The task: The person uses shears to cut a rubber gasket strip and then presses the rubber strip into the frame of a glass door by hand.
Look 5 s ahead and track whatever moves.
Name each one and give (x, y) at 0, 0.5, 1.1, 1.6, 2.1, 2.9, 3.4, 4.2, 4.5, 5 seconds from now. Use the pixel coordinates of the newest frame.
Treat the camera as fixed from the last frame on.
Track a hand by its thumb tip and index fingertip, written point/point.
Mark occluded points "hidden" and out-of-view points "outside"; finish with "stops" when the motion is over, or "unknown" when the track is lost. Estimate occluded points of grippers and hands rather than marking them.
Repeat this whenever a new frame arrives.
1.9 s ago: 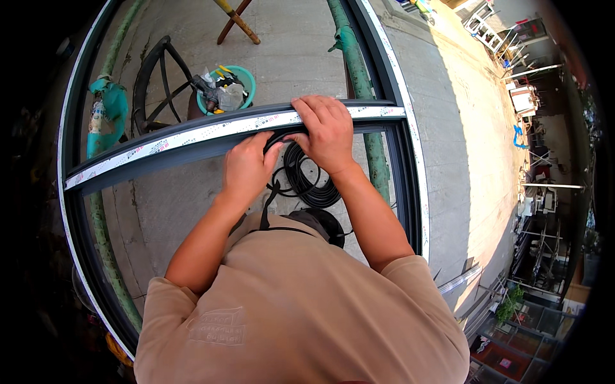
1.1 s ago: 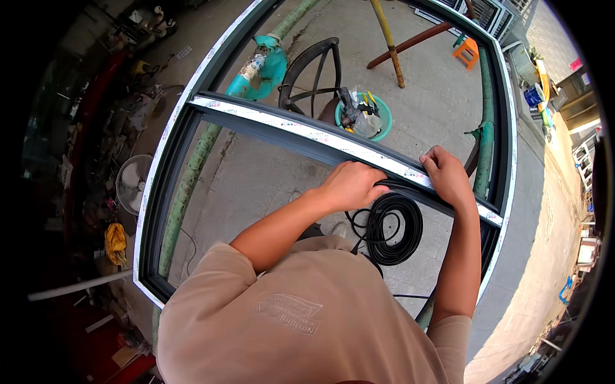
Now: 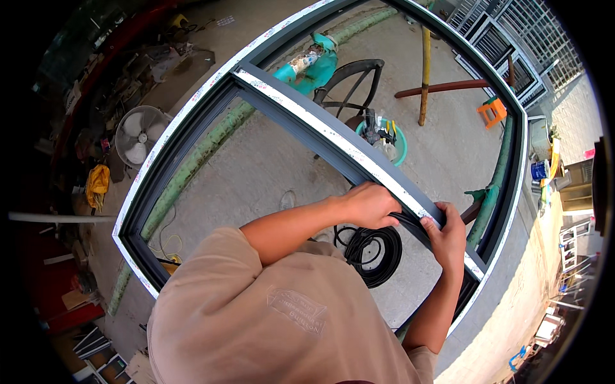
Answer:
black rubber gasket strip: (404, 218) (396, 212) (399, 212) (399, 209) (399, 210) (374, 209) (372, 205) (379, 193) stops
left hand: (392, 225)/(390, 214) (389, 219)/(389, 207) (393, 215)/(392, 207) (393, 213)/(390, 204) (391, 212)/(388, 204) (364, 219)/(356, 217) (352, 215)/(346, 216) (368, 196)/(368, 184) stops
right hand: (421, 220)/(436, 206) (404, 224)/(419, 191) (405, 221)/(429, 191) (407, 222)/(428, 190) (410, 221)/(427, 191) (396, 214)/(409, 183) (394, 213)/(410, 182) (394, 217)/(416, 183) stops

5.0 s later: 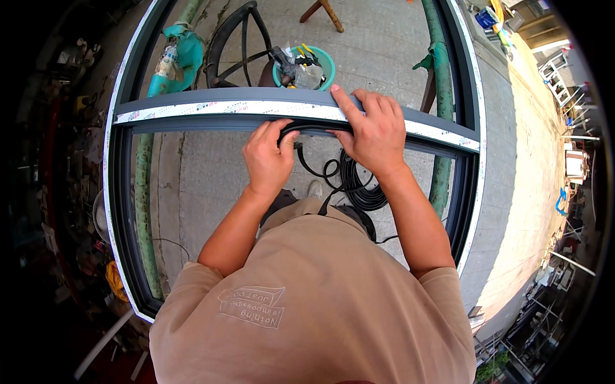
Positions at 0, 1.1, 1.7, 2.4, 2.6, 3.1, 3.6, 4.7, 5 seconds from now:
black rubber gasket strip: (304, 125) (290, 124) (279, 142) (261, 121) (261, 119) (259, 119) (259, 117) (232, 120) (233, 119)
left hand: (294, 132)/(288, 123) (295, 129)/(277, 124) (276, 159)/(269, 154) (258, 129)/(250, 123) (257, 125)/(250, 118) (259, 123)/(252, 117) (262, 122)/(255, 119) (234, 128)/(227, 121) (235, 126)/(225, 119)
right hand: (336, 131)/(334, 89) (307, 124)/(302, 83) (312, 127)/(303, 82) (305, 128)/(305, 77) (300, 127)/(302, 78) (290, 124)/(288, 78) (277, 120)/(272, 75) (269, 123)/(259, 75) (256, 123)/(256, 78)

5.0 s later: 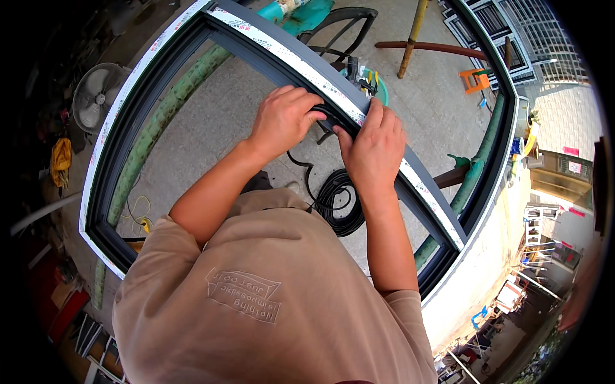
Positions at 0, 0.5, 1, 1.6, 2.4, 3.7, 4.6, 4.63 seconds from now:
black rubber gasket strip: (325, 110) (324, 116) (326, 109) (314, 113) (299, 90) stops
left hand: (321, 117)/(317, 104) (321, 121)/(315, 109) (325, 115)/(318, 106) (310, 123)/(300, 107) (296, 98)/(287, 84) stops
right hand: (340, 129)/(375, 99) (341, 129)/(372, 98) (337, 124)/(366, 88) (336, 123)/(359, 84) (331, 119)/(359, 82) (315, 104)/(340, 64) (357, 141)/(372, 93) (356, 141)/(372, 92)

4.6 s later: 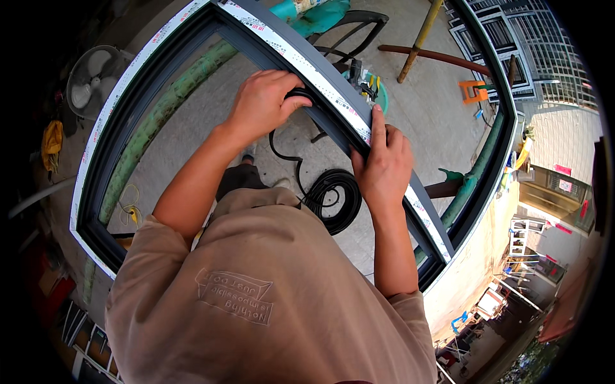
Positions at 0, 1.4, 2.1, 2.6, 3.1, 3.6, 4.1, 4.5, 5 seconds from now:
black rubber gasket strip: (304, 93) (272, 93) (272, 70) (284, 83) (285, 73) (286, 68) (282, 64) stops
left hand: (305, 103)/(298, 89) (262, 105)/(253, 105) (266, 78)/(252, 68) (269, 89)/(260, 77) (271, 80)/(266, 65) (279, 73)/(271, 58) (281, 71)/(275, 57) (282, 69)/(269, 52) (284, 70)/(268, 53)
right hand: (358, 153)/(380, 107) (318, 109)/(330, 61) (321, 112)/(335, 63) (322, 122)/(338, 73) (317, 111)/(340, 64) (313, 95)/(337, 53) (298, 80)/(323, 37) (294, 72)/(312, 26) (314, 95)/(326, 42)

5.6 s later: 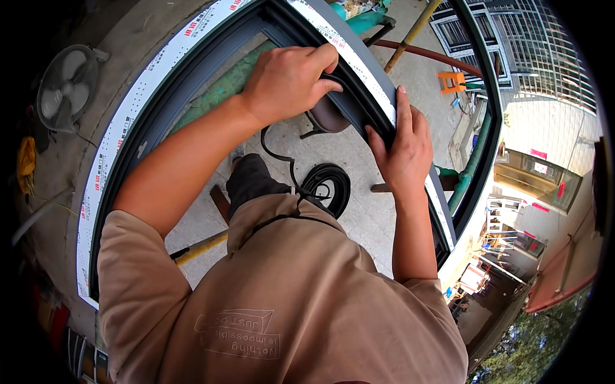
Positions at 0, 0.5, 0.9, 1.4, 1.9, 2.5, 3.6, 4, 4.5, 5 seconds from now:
black rubber gasket strip: (334, 79) (332, 77) (332, 77) (333, 79) (331, 80) (316, 82) (296, 83) (296, 59) (304, 57) (315, 68)
left hand: (336, 87)/(324, 67) (336, 87)/(323, 66) (333, 87)/(322, 65) (336, 88)/(323, 69) (334, 90)/(321, 70) (313, 93)/(307, 74) (269, 102)/(262, 99) (276, 59)/(258, 70) (286, 53)/(270, 63) (299, 62)/(285, 71)
right hand: (372, 130)/(400, 86) (381, 145)/(409, 102) (383, 145)/(415, 110) (354, 118)/(391, 66) (344, 99)/(375, 52) (340, 100)/(370, 51) (337, 103)/(366, 52) (337, 102)/(368, 52) (337, 94)/(373, 58) (353, 90)/(380, 61)

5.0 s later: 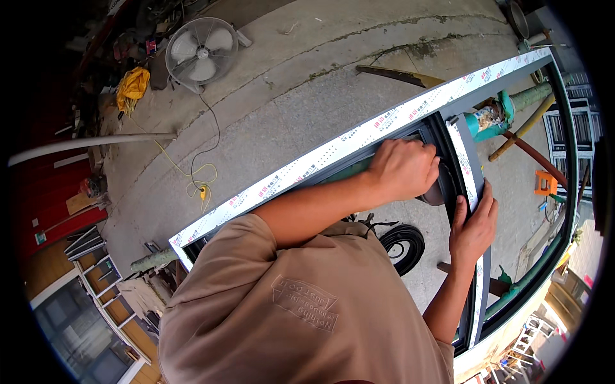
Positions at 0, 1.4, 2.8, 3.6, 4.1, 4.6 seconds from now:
black rubber gasket strip: (442, 169) (367, 200) (370, 196) stops
left hand: (434, 162)/(421, 163) (437, 150)/(424, 152) (439, 147)/(425, 148) stops
right hand: (460, 196)/(487, 179) (447, 169)/(482, 145) (445, 166)/(481, 144) (456, 230)/(489, 224) (474, 235)/(493, 226) (470, 234)/(493, 229)

